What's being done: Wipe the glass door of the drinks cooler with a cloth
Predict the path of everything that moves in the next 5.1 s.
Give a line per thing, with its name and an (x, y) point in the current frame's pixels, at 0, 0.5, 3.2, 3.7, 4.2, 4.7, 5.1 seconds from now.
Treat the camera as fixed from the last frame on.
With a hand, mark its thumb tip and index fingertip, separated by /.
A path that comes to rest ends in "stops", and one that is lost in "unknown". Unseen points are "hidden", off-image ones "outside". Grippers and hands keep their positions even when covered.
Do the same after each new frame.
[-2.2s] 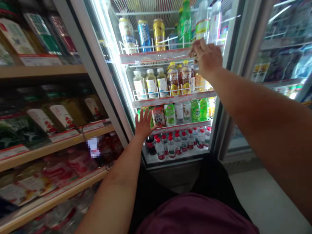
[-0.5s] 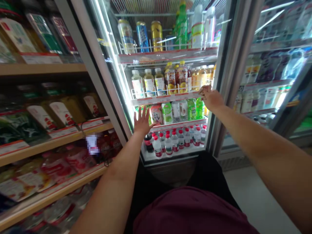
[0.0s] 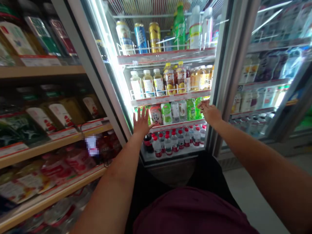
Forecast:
crumpled beige cloth: (203, 106) (201, 120) hidden hidden hidden (156, 74) (157, 81)
right hand: (204, 111)/(202, 104) (203, 125)/(200, 117) unknown

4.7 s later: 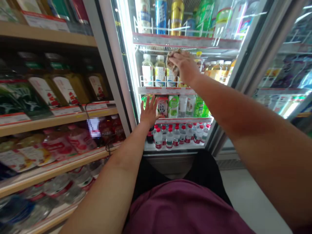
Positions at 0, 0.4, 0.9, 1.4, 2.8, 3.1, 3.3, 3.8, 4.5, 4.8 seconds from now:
crumpled beige cloth: (174, 60) (173, 68) (171, 88) (170, 100) (170, 117) (170, 98) (178, 73) (213, 44) (222, 84) (217, 101)
right hand: (176, 69)/(166, 61) (173, 74)/(166, 72) (173, 91)/(167, 88) (173, 103)/(166, 101) (171, 122)/(168, 124) (173, 101)/(170, 104) (176, 79)/(173, 82) (214, 52)/(208, 43) (222, 86)/(219, 84) (218, 103)/(214, 101)

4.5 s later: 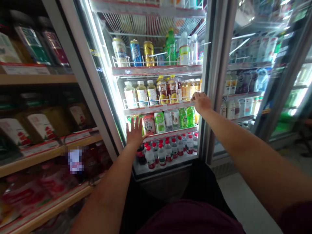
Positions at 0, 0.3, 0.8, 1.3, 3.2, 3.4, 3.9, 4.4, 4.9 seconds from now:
crumpled beige cloth: (195, 98) (196, 112) (195, 127) (194, 136) hidden (165, 102) (166, 99) (160, 76) (135, 50)
right hand: (196, 100)/(193, 99) (197, 114)/(194, 112) (196, 129)/(194, 126) (195, 138)/(193, 135) unknown

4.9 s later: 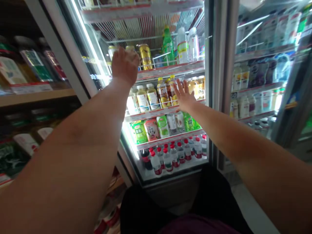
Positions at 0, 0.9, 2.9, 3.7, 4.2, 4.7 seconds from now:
crumpled beige cloth: (128, 55) (157, 129) (125, 72) (162, 119) (161, 146) (144, 129)
left hand: (141, 62)/(137, 56) (159, 136)/(164, 130) (139, 78)/(130, 61) (165, 126)/(170, 120) (161, 153)/(167, 150) (147, 136)/(153, 133)

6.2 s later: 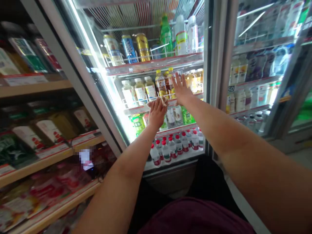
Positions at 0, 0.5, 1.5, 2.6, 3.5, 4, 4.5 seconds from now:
crumpled beige cloth: (158, 104) (163, 106) (165, 84) (169, 110) (154, 82) (154, 106) (154, 100)
left hand: (163, 110)/(166, 104) (164, 115)/(170, 109) (167, 94)/(161, 80) (147, 107)/(146, 95) (144, 109)/(141, 98) (143, 111)/(141, 100) (143, 112)/(141, 102)
right hand: (173, 104)/(171, 77) (174, 104)/(173, 77) (162, 87)/(159, 79) (168, 116)/(163, 116) (152, 90)/(146, 84) (156, 115)/(147, 113) (158, 109)/(150, 108)

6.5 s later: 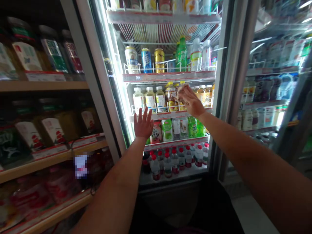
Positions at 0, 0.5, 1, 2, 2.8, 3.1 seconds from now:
crumpled beige cloth: (184, 93) (191, 99) (180, 131) (205, 85) (204, 98) (199, 91)
right hand: (184, 100)/(177, 94) (189, 106)/(184, 99) (184, 137)/(174, 135) (201, 89)/(200, 82) (200, 102)/(200, 93) (196, 96)/(195, 86)

